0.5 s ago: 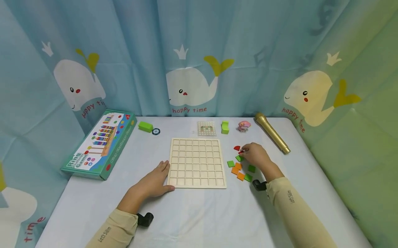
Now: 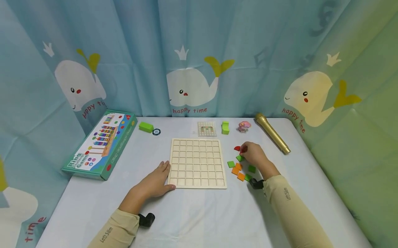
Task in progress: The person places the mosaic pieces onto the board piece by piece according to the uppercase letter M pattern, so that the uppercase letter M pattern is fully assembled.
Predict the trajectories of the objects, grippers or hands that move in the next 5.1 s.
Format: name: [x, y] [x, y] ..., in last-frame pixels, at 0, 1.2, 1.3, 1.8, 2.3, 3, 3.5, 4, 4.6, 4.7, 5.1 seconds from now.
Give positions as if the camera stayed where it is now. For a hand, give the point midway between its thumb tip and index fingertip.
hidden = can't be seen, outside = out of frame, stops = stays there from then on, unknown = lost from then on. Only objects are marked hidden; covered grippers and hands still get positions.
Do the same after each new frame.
red quarter-circle mosaic piece: [242, 150] [215, 143] [212, 143] [196, 146] [186, 150] [182, 155] stops
right hand: [248, 152] [223, 143] [220, 143] [204, 145] [193, 149] [188, 154] [189, 155] [194, 150] [223, 147] [225, 147] [240, 152]

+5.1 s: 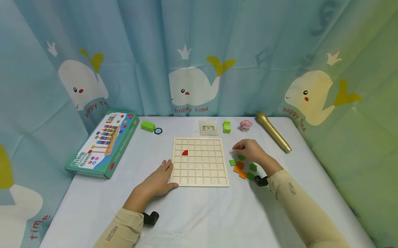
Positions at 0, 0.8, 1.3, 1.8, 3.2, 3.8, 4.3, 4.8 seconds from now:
green square mosaic piece: [241, 157] [241, 157] [241, 156] [233, 151] [197, 151] [192, 152] stops
right hand: [242, 151] [249, 156] [249, 156] [241, 150] [205, 149] [199, 150] stops

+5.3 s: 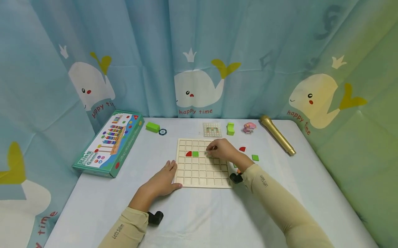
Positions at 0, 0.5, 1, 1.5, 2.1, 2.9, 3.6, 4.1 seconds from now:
orange square mosaic piece: [244, 167] [244, 167] [244, 167] [244, 167] [243, 166] [237, 159] [218, 154] [208, 153]
right hand: [215, 152] [231, 155] [245, 162] [252, 167] [251, 167] [246, 159] [226, 153] [216, 152]

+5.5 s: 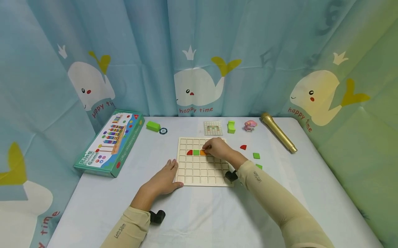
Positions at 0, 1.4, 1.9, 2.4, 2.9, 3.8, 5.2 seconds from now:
green square mosaic piece: [237, 163] [237, 163] [237, 163] [237, 162] [233, 160] [219, 153] [210, 153]
right hand: [211, 151] [244, 161] [246, 163] [247, 163] [243, 159] [227, 152] [218, 152]

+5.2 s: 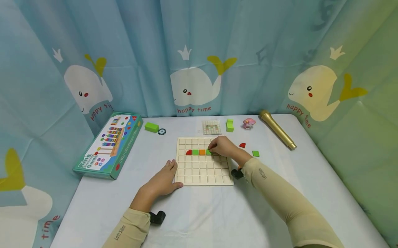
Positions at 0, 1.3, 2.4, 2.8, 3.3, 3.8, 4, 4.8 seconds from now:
red quarter-circle mosaic piece: [243, 145] [243, 144] [235, 146] [226, 147] [219, 150] [215, 152] stops
right hand: [217, 151] [248, 146] [243, 146] [235, 147] [227, 149] [223, 151] [223, 151] [239, 147]

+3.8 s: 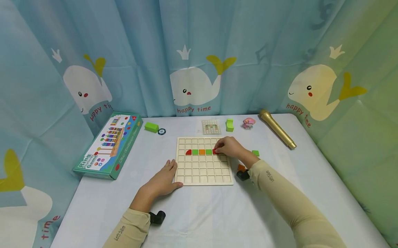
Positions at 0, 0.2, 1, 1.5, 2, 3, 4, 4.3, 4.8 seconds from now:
green square mosaic piece: [256, 153] [256, 153] hidden hidden [256, 152] [239, 151] [207, 154] [202, 155] [193, 157]
right hand: [223, 150] [222, 151] [239, 147] [256, 151] [263, 153] [248, 150] [216, 152] [210, 153] [201, 155]

